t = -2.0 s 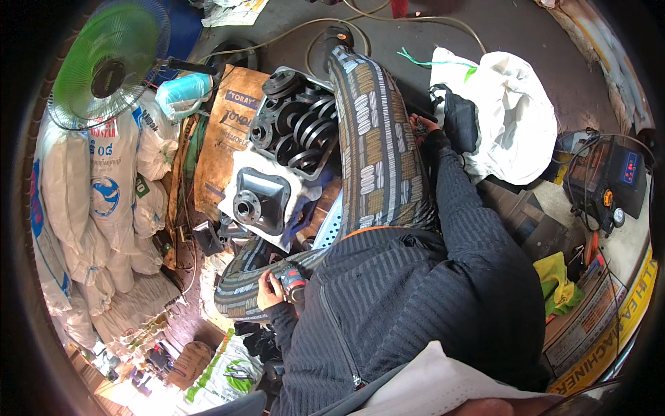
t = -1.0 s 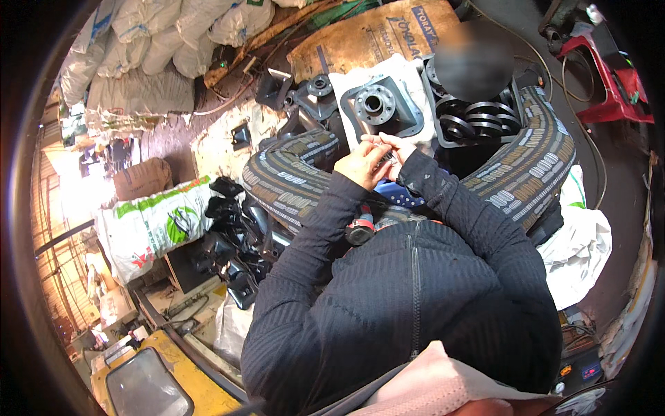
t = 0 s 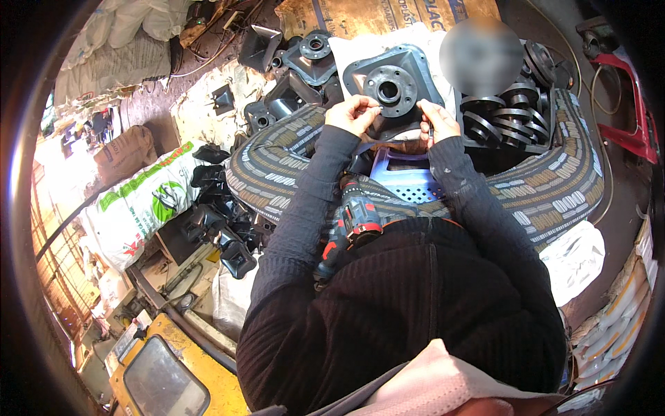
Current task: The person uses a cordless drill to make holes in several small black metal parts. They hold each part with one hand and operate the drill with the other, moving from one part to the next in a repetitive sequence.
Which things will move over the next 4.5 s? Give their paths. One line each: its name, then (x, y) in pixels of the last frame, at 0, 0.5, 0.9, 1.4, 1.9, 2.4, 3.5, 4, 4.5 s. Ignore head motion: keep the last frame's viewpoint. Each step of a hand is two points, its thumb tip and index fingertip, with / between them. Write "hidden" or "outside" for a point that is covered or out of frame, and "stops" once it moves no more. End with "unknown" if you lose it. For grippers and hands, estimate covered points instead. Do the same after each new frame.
blue and red cordless drill: (356, 217) (355, 216) (304, 177) (310, 137) (312, 137) (310, 138) (330, 133) (349, 172) (343, 179)
left hand: (377, 111)/(376, 104) (345, 253)/(335, 206) (327, 200)/(322, 180) (331, 155)/(327, 146) (331, 156)/(329, 149) (333, 159)/(327, 147) (339, 159)/(324, 133) (370, 204)/(367, 171) (364, 205)/(358, 180)
right hand: (422, 104)/(420, 106) (410, 99)/(412, 104) (408, 96)/(411, 103) (408, 97)/(410, 104) (405, 97)/(407, 103) (404, 97)/(407, 102) (400, 103)/(403, 109) (423, 105)/(396, 110) (417, 109)/(392, 118)

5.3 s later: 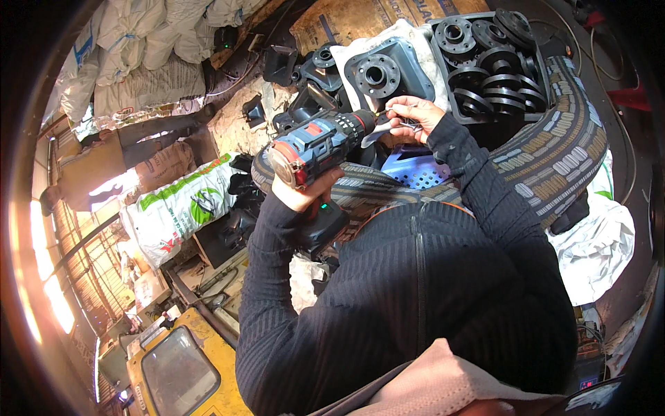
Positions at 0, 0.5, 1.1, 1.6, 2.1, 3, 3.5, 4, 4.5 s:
blue and red cordless drill: (316, 149) (334, 162) (336, 100) (349, 92) (351, 87) (321, 118) (324, 125) (329, 134) (336, 134)
handful of silver screws: (409, 125) (410, 127) hidden hidden hidden (412, 102) (408, 104) stops
left hand: (331, 176)/(332, 171) (343, 176)/(347, 148) (339, 123)/(348, 93) (354, 112)/(353, 93) (358, 114)/(362, 79) (340, 156)/(336, 129) (347, 156)/(337, 135) (347, 157)/(338, 130) (348, 157)/(345, 125)
right hand: (396, 106)/(388, 107) (394, 108)/(386, 111) (408, 83)/(404, 85) (399, 83)/(398, 90) (396, 78)/(396, 82) (404, 78)/(387, 82) (399, 85)/(389, 84) stops

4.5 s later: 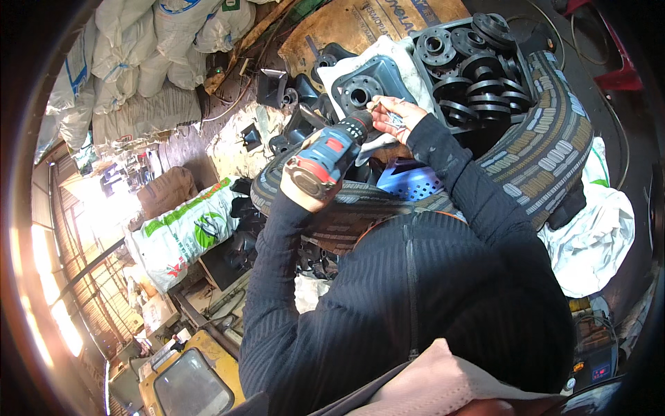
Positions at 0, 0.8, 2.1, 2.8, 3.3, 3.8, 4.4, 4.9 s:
blue and red cordless drill: (328, 157) (314, 89) (364, 229) stops
handful of silver screws: (396, 122) hidden hidden hidden hidden (441, 139) (427, 159) (427, 161)
black square horn with flange: (366, 93) (368, 100) (379, 103) (273, 102) (294, 97) stops
black square horn: hidden hidden hidden hidden (301, 210) (306, 216) (352, 100) (376, 109)
left hand: (342, 179)/(336, 149) (330, 110)/(329, 85) (355, 252)/(351, 209) (263, 123)/(267, 124) (327, 212)/(322, 210) (321, 213)/(324, 215) (342, 114)/(339, 105) (448, 111)/(450, 99)
right hand: (384, 99)/(375, 100) (381, 101)/(385, 101) (393, 103)/(392, 105) (422, 114)/(408, 119) (415, 122)/(399, 125) (432, 108)/(415, 111) (430, 137)/(417, 140) (405, 146)/(402, 148)

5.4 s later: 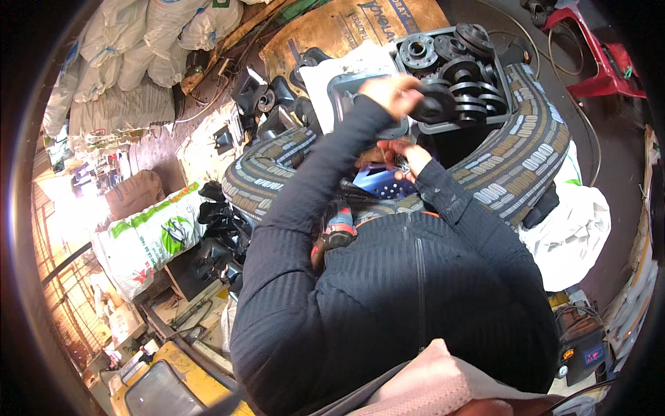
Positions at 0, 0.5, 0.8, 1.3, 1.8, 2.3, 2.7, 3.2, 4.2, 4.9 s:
blue and red cordless drill: (338, 229) (338, 229) (338, 229) (300, 198) (311, 175) (307, 177) (308, 177) (281, 144) (286, 109) (286, 107)
handful of silver screws: (402, 164) (411, 145) (411, 135) (401, 135) (401, 137) (396, 141) (394, 136) hidden hidden hidden
round black flange with holes: (433, 104) (362, 102) (358, 102) (358, 102) (358, 102) (358, 102) (358, 102) (358, 104) (348, 105) (350, 103)
left hand: (416, 99)/(416, 86) (348, 99)/(343, 94) (301, 238)/(305, 216) (312, 231)/(312, 218) (321, 196)/(327, 181) (325, 196)/(328, 182) (321, 196)/(323, 180) (297, 163)/(296, 155) (302, 131)/(298, 123) (300, 129)/(295, 126)
right hand: (393, 143)/(381, 147) (405, 126)/(395, 121) (403, 115)/(392, 109) (392, 120)/(385, 115) (386, 119)/(381, 113) (380, 121)/(373, 116) (384, 112)/(372, 119) (378, 99)/(384, 109) (360, 100)/(363, 108) (360, 99)/(363, 108)

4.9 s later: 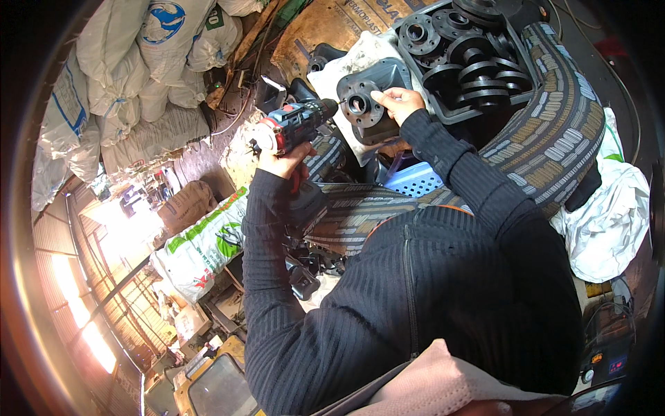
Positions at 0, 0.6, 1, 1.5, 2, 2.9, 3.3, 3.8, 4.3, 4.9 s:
blue and red cordless drill: (292, 128) (296, 119) (310, 122) (309, 153) (344, 181) (321, 188) (319, 187) (340, 191) (327, 148) (332, 129)
handful of silver screws: hidden (401, 104) (404, 113) (427, 107) (415, 112) (406, 147) (408, 148) (410, 144) (411, 125) (411, 104)
left hand: (311, 145)/(307, 141) (309, 141)/(302, 115) (318, 143)/(317, 120) (332, 173)/(328, 143) (363, 207)/(358, 183) (343, 212)/(339, 196) (341, 208)/(337, 193) (347, 199)/(350, 170) (337, 174)/(335, 151) (333, 153)/(330, 139)
right hand: (372, 96)/(378, 103) (378, 100)/(387, 106) (383, 109)/(393, 114) (421, 84)/(408, 86) (412, 85)/(393, 87) (391, 124)/(385, 130) (392, 126)/(388, 132) (392, 124)/(390, 133) (403, 94)/(402, 96) (386, 102)/(388, 105)

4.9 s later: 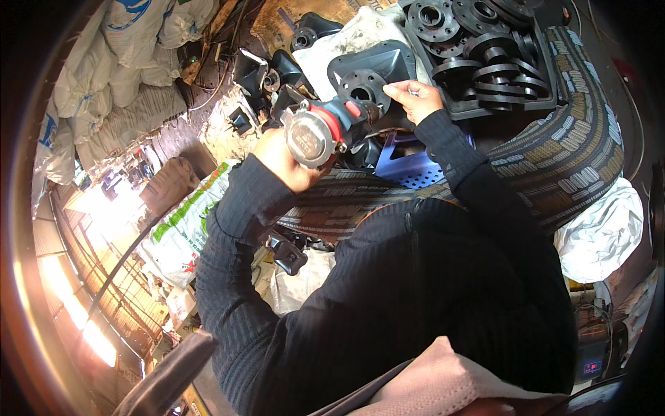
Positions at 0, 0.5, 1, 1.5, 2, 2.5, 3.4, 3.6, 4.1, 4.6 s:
blue and red cordless drill: (327, 129) (342, 145) (328, 138) (329, 188) (309, 197) (311, 203) (299, 138) (300, 138) (315, 140) (318, 163)
handful of silver screws: (415, 93) (411, 93) (411, 84) (410, 119) (407, 129) (406, 136) hidden hidden hidden (418, 106)
left hand: (328, 159)/(324, 140) (331, 167)/(339, 117) (342, 165)/(334, 143) (354, 212)/(345, 187) (341, 222)/(331, 205) (334, 220)/(329, 202) (304, 155)/(306, 129) (309, 163)/(309, 141) (316, 172)/(309, 152) (343, 194)/(332, 162)
right hand: (386, 89)/(388, 91) (384, 92)/(386, 95) (387, 83)/(388, 88) (402, 93)/(372, 101) (393, 109)/(375, 110) (386, 122)/(377, 120) (392, 87)/(393, 87) (387, 88)/(390, 89) (390, 91)/(395, 96) (413, 73)/(387, 84)

